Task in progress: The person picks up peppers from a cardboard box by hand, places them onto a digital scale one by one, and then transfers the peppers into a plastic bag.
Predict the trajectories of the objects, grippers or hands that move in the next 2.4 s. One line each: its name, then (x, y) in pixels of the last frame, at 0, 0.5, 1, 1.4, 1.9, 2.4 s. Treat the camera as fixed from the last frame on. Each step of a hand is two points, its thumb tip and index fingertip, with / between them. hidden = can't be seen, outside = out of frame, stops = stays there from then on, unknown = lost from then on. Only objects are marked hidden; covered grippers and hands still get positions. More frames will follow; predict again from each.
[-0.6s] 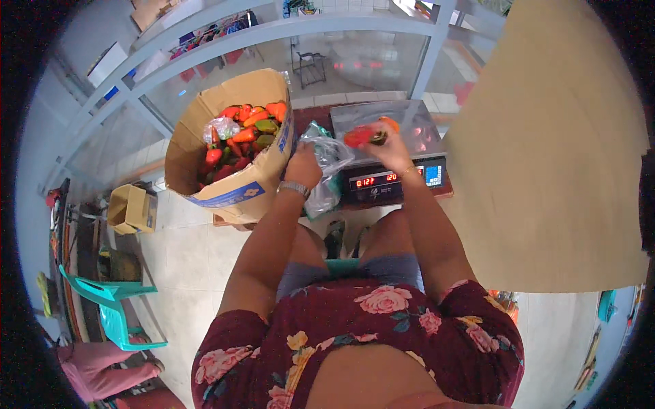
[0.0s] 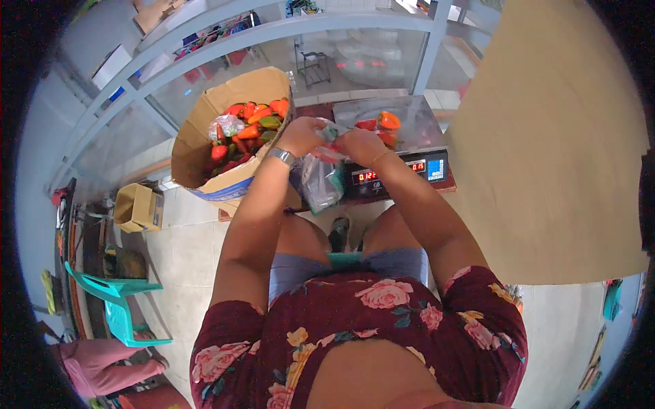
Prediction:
red pepper: (331, 152) (332, 168) (335, 164) (332, 165) (327, 172) hidden
left hand: (317, 141)/(321, 126) (325, 148)/(338, 129) (317, 148)/(327, 136) (324, 157)/(333, 139) (321, 154)/(329, 143) (316, 151)/(318, 128)
right hand: (344, 150)/(341, 148) (339, 154)/(337, 153) (335, 162)/(340, 157) (337, 161)/(337, 159) (378, 134)/(379, 126) (387, 149)/(392, 136)

